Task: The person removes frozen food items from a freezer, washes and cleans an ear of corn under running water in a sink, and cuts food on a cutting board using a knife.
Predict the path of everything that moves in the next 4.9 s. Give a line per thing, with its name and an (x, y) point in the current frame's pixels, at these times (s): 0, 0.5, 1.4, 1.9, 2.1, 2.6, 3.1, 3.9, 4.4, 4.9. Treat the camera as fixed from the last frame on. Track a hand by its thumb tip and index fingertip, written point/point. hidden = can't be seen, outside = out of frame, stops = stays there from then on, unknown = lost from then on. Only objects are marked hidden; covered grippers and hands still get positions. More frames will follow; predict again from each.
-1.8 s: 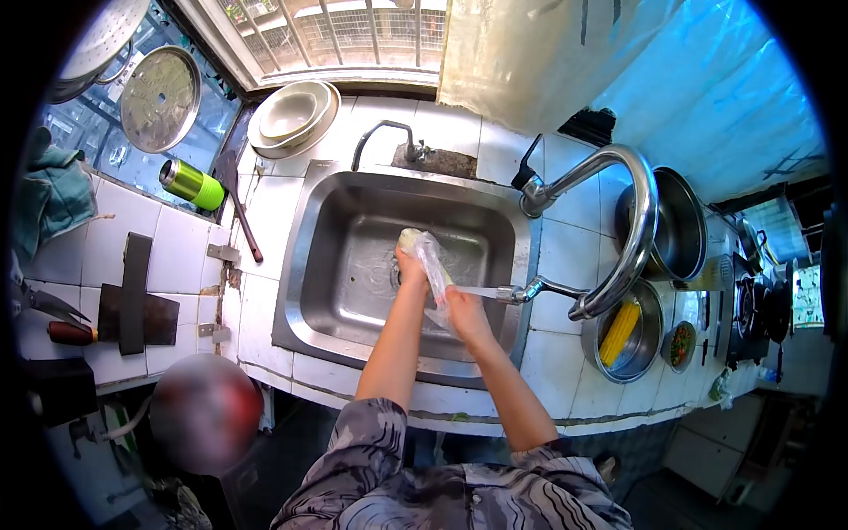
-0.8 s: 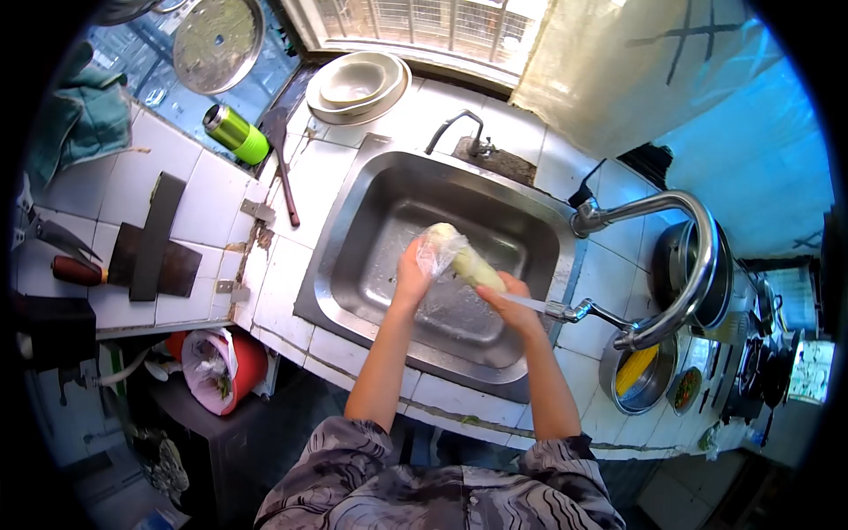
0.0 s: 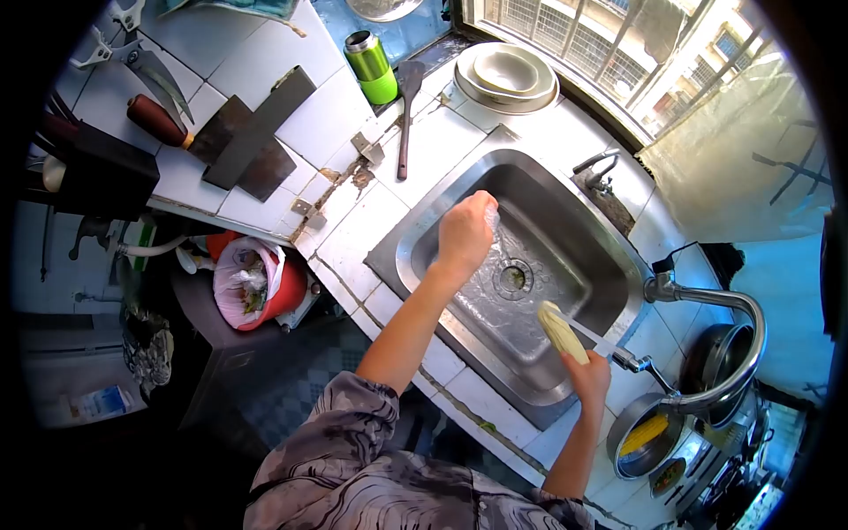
pale ear of corn: (563, 334) (544, 307) (547, 282) (577, 301) (568, 300) (543, 297) (554, 303) (584, 300) (559, 297) (549, 292)
clear plastic bag: (494, 238) (304, 242) hidden hidden hidden hidden hidden hidden hidden hidden
corn husk: hidden hidden hidden hidden hidden hidden hidden (539, 338) (540, 315) (533, 330)
left hand: (486, 211)/(491, 206) (238, 241)/(231, 217) (446, 283)/(439, 256) (564, 269)/(564, 278) (558, 287)/(557, 290) (547, 273)/(547, 272) (551, 269)/(556, 275) (553, 316)/(541, 332) (541, 325)/(527, 323) (537, 332)/(521, 337)
right hand: (565, 355)/(576, 361) (551, 326)/(552, 330) (558, 303)/(547, 310) (589, 310)/(595, 312) (601, 277)/(594, 289) (542, 297)/(547, 287) (537, 314)/(564, 296) (601, 285)/(589, 284) (548, 291)/(543, 294) (541, 304)/(537, 301)

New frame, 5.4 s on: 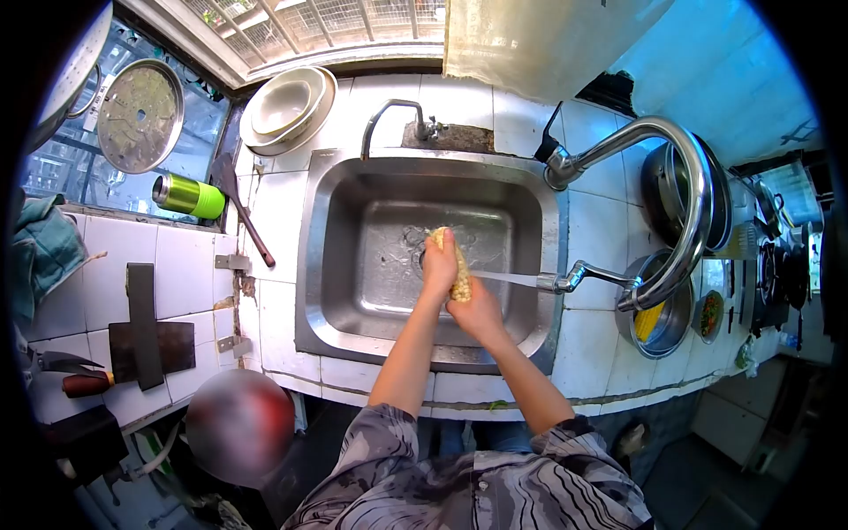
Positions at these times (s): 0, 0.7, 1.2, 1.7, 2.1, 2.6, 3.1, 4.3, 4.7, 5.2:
pale ear of corn: (454, 266) (475, 266) (469, 264) (476, 256) (477, 259) (479, 235) (461, 250) (489, 242) (485, 236) (462, 268)
corn husk: (456, 281) (455, 248) (435, 246) (458, 235) (477, 301) (474, 307) (465, 331) (477, 300) (466, 295) (472, 303)
left hand: (447, 230)/(441, 238) (435, 235)/(454, 234) (435, 236)/(452, 237) (456, 222)/(455, 225) (464, 235)/(459, 255) (473, 269)/(476, 280) (476, 298)/(475, 293) (490, 302)/(486, 310) (482, 299)/(480, 310) (488, 311)/(477, 319)
right hand: (451, 303)/(461, 282) (483, 279)/(482, 272) (476, 284)/(476, 274) (473, 258)/(482, 249) (486, 245)/(480, 246) (498, 212)/(472, 225) (529, 144)/(531, 124) (484, 229)/(478, 237) (473, 227)/(472, 231) (453, 271)/(450, 271)

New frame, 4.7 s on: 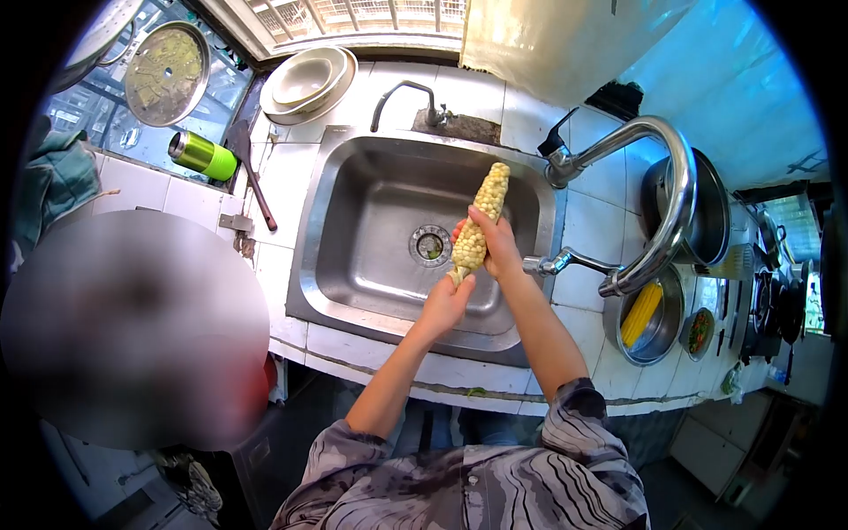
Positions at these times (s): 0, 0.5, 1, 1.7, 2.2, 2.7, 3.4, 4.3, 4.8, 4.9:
pale ear of corn: (481, 220) (455, 246) (470, 257) (447, 276) (417, 310) (395, 328) (470, 316) (393, 308) (353, 333) (360, 317)
corn husk: (457, 278) (458, 291) (355, 300) (244, 376) (218, 394) stops
left hand: (471, 280)/(469, 292) (475, 289)/(464, 297) (374, 301)/(364, 301) (229, 361)/(219, 359) (167, 393)/(175, 398) (368, 307)/(380, 297) (413, 303)/(410, 294) (342, 283)/(361, 280) (267, 294)/(308, 278) (267, 264)/(306, 290)
right hand: (470, 210)/(469, 214) (445, 248)/(443, 249) (465, 283)/(469, 265) (446, 314)/(456, 284) (436, 355)/(426, 315) (417, 386)/(420, 331) (478, 371)/(510, 318) (417, 349)/(407, 313) (394, 362)/(363, 329) (405, 345)/(360, 323)

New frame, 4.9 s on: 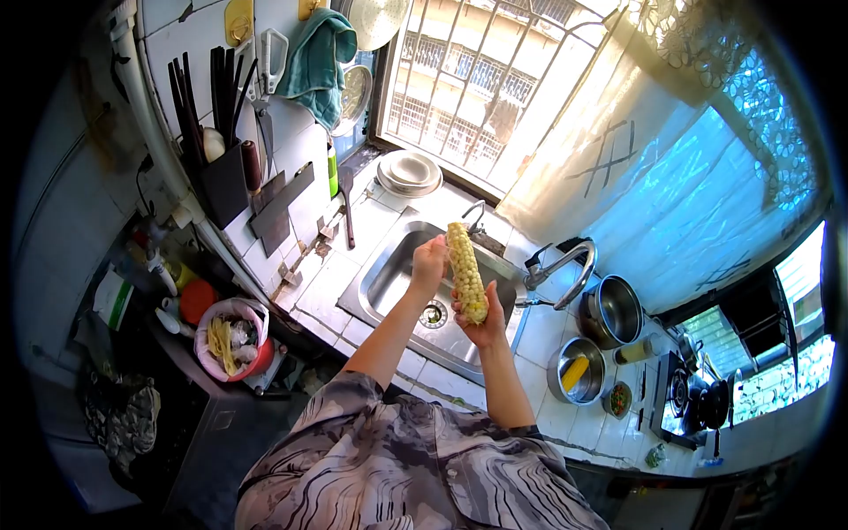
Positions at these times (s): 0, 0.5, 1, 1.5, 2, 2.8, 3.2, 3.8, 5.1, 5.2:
pale ear of corn: (468, 273) (463, 273) (472, 273) (485, 269) (472, 266) (484, 257) (495, 252) (492, 257) stops
left hand: (438, 236)/(448, 254) (448, 236)/(440, 248) (443, 234)/(443, 249) (439, 243)/(435, 256) (464, 252)/(458, 263) (455, 260)/(449, 273) (481, 287)/(465, 290) (450, 259)/(452, 270) (468, 273)/(462, 284) (465, 271)/(458, 285)
right hand: (486, 286)/(461, 280) (464, 297)/(468, 278) (477, 299)/(475, 281) (489, 289)/(481, 276) (483, 283)/(475, 274) (494, 270)/(485, 267) (503, 263)/(495, 260) (505, 271)/(482, 259) (500, 273)/(485, 264) (500, 272)/(483, 266)

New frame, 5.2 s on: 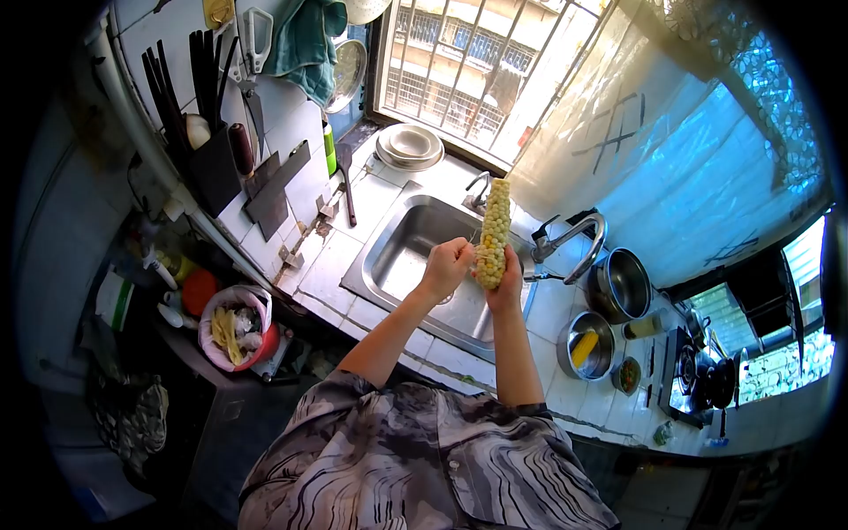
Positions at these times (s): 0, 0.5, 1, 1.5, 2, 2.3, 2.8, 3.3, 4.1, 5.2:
pale ear of corn: (494, 235) (490, 227) (502, 251) (475, 269) (464, 270) (456, 276) (446, 280) (450, 286) (461, 286) (490, 275)
left hand: (472, 246)/(465, 261) (483, 250)/(471, 258) (350, 237)/(353, 255) (232, 333)/(231, 328) (220, 315)/(220, 308) (219, 317)/(222, 310) (244, 330)/(233, 317) (224, 331)/(228, 331) (229, 329)/(221, 309) (489, 274)/(481, 280)
right hand: (508, 247)/(490, 240) (502, 241)/(488, 235) (519, 259)/(493, 253) (493, 270)/(472, 272) (480, 275)/(462, 276) (471, 280)/(454, 280) (461, 283)/(444, 285) (464, 289)/(447, 290) (476, 294)/(454, 291) (499, 284)/(486, 280)

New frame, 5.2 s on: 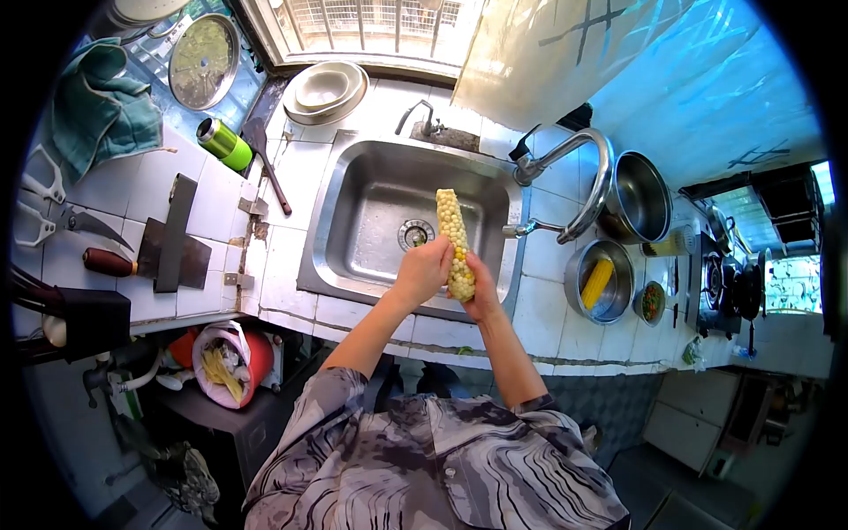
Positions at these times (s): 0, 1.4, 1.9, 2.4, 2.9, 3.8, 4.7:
pale ear of corn: (454, 245) (489, 230) (474, 224) (459, 226) (469, 244) (449, 235) (424, 246)
left hand: (453, 247)/(444, 254) (491, 240)/(489, 222) (483, 224)/(476, 211) (450, 229)/(439, 232) (450, 210)/(463, 218) (453, 223)/(447, 219) (433, 242)/(416, 232)
right hand: (469, 255)/(452, 249) (506, 143)/(532, 125) (476, 211)/(465, 215) (468, 237)/(467, 225) (479, 274)/(477, 233) (506, 158)/(511, 136) (575, 319)/(576, 315)

